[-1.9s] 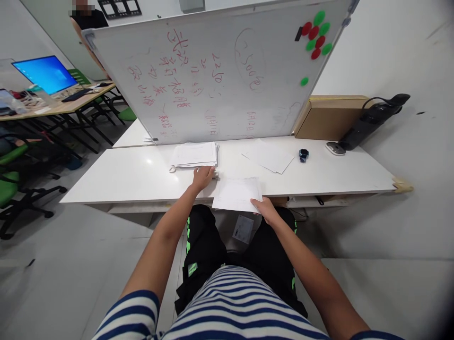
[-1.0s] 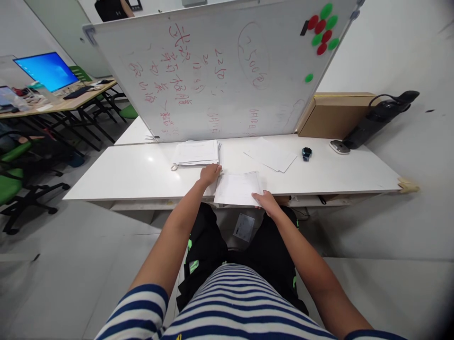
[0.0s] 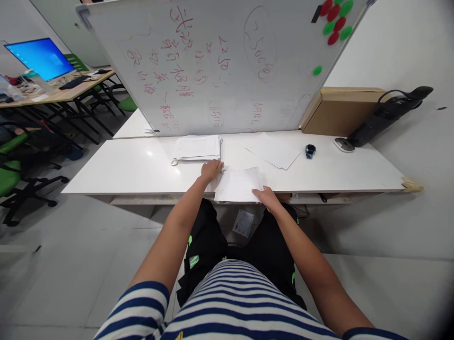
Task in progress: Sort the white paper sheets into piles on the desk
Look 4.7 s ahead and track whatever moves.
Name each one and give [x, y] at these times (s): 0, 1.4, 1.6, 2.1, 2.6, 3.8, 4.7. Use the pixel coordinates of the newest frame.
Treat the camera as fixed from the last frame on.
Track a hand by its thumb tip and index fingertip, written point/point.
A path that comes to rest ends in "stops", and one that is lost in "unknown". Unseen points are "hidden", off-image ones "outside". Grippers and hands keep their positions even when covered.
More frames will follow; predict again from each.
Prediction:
white stapler: [221, 168] [215, 170] [212, 171] [213, 170] hidden [212, 167] [213, 166]
set of white paper sheets: [239, 185] [273, 175] [277, 177] [264, 188] [232, 167] [198, 147] [198, 147]
left hand: [222, 162]/[221, 168] [204, 164]/[207, 169] [199, 165]/[205, 170] [201, 166]/[205, 171] [213, 174]/[210, 170] [215, 170]/[210, 169] [214, 169]/[210, 168]
right hand: [252, 191]/[252, 190] [285, 186]/[286, 188] [290, 192]/[291, 192] [279, 199]/[281, 202] [246, 175]/[249, 173] [262, 161]/[268, 153] [268, 160]/[267, 163]

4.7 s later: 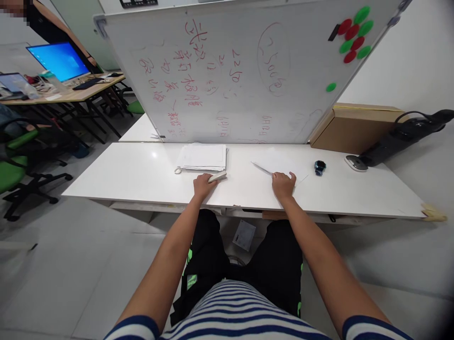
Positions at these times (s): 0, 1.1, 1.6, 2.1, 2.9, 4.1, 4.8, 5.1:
white paper sheet: [278, 163] [279, 164] [235, 200] [236, 216] [256, 184] [254, 196] hidden hidden
white paper sheet: hidden hidden [280, 169] [280, 169] [280, 169] [279, 168] [248, 193] [251, 196]
left hand: [218, 180]/[214, 179] [218, 180]/[214, 179] [224, 203]/[231, 196] [226, 223]/[222, 212] [237, 188]/[232, 193] [235, 192]/[233, 192] [230, 187]/[230, 192] [230, 185]/[228, 192]
right hand: [275, 175]/[273, 177] [285, 172]/[283, 173] [243, 222]/[241, 221] [253, 225]/[256, 217] [276, 184]/[285, 173] [285, 177]/[283, 178] [258, 214]/[254, 209] [259, 220]/[255, 215]

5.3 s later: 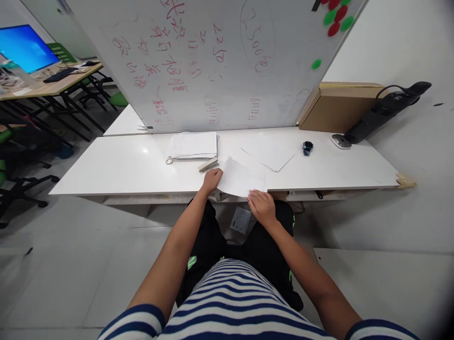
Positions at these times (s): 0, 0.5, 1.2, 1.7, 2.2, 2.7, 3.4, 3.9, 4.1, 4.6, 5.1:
white paper sheet: [270, 152] [270, 152] [270, 152] [270, 152] [270, 153] [266, 154] [270, 143] [242, 177] stops
right hand: [249, 200]/[246, 196] [249, 200]/[247, 197] [250, 194]/[248, 190] [273, 169]/[273, 165] [275, 166]/[273, 168] [268, 165]/[270, 168] [276, 158]/[276, 157] [263, 199]/[254, 193] [264, 200]/[256, 195] [263, 201]/[255, 195] [257, 201]/[252, 194]

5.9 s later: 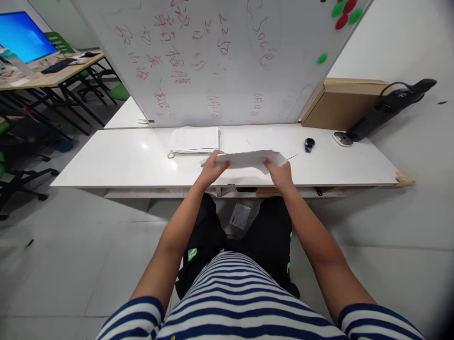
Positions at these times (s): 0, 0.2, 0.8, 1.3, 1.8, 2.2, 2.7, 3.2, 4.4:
white stapler: [204, 162] [204, 162] [204, 162] [216, 155] [213, 166] [222, 158] [221, 159] [224, 160] [211, 166]
white paper sheet: [248, 161] [239, 161] [242, 165] [252, 176] [242, 184] [239, 183] [238, 179] [239, 180] [260, 181]
left hand: [230, 162]/[227, 157] [231, 160]/[230, 157] [232, 163]/[233, 167] [220, 163]/[216, 152] [208, 166]/[210, 159] [224, 153]/[225, 157] [224, 155]/[224, 160] [225, 158]/[227, 159] [203, 163]/[205, 164]
right hand: [263, 161]/[263, 157] [254, 160]/[252, 159] [257, 172]/[255, 170] [264, 185]/[262, 187] [255, 191]/[255, 193] [251, 191]/[250, 193] [250, 187]/[250, 189] [251, 187]/[251, 190] [277, 191]/[278, 198]

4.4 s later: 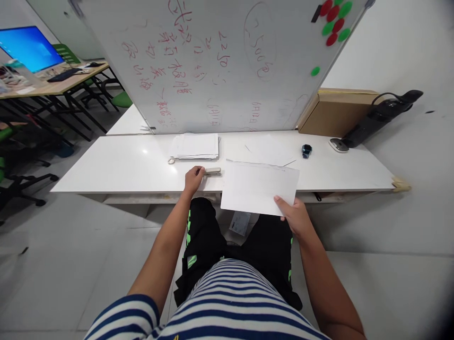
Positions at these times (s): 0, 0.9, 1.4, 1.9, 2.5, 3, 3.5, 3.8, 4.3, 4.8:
white paper sheet: [259, 187] [229, 158] [192, 147] [196, 145] stops
left hand: [203, 169]/[205, 170] [210, 174]/[207, 170] stops
right hand: [276, 197]/[277, 204] [244, 165]/[245, 164] [210, 150]/[214, 149] [239, 149]/[245, 139] [268, 164]/[267, 164] [272, 163]/[275, 155] [272, 165]/[273, 158] [273, 165]/[273, 158] [273, 165]/[271, 158] [273, 173]/[268, 167]

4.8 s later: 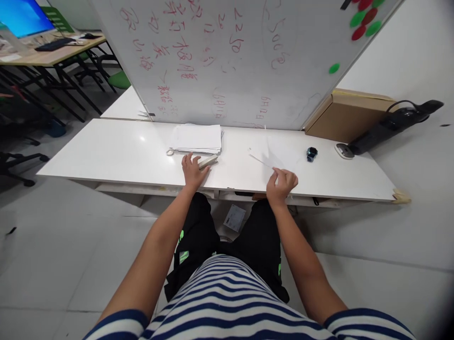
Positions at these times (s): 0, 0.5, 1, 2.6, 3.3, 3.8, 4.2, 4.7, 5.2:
white paper sheet: [271, 153] [238, 186] [240, 181] hidden hidden hidden hidden hidden hidden
white paper sheet: hidden [278, 157] [278, 157] [235, 177] [238, 179] stops
left hand: [209, 167]/[202, 160] [224, 166]/[227, 172] [227, 172]/[226, 172] [222, 161]/[224, 170] [228, 170]/[226, 170] [227, 171]/[225, 172] [226, 171]/[224, 173] stops
right hand: [276, 175]/[272, 167] [253, 204]/[243, 198] [280, 174]/[284, 166] [255, 201]/[248, 196] [264, 199]/[254, 196] [266, 192]/[259, 189] [268, 194]/[258, 187] [277, 175]/[276, 170] [278, 173]/[277, 175]

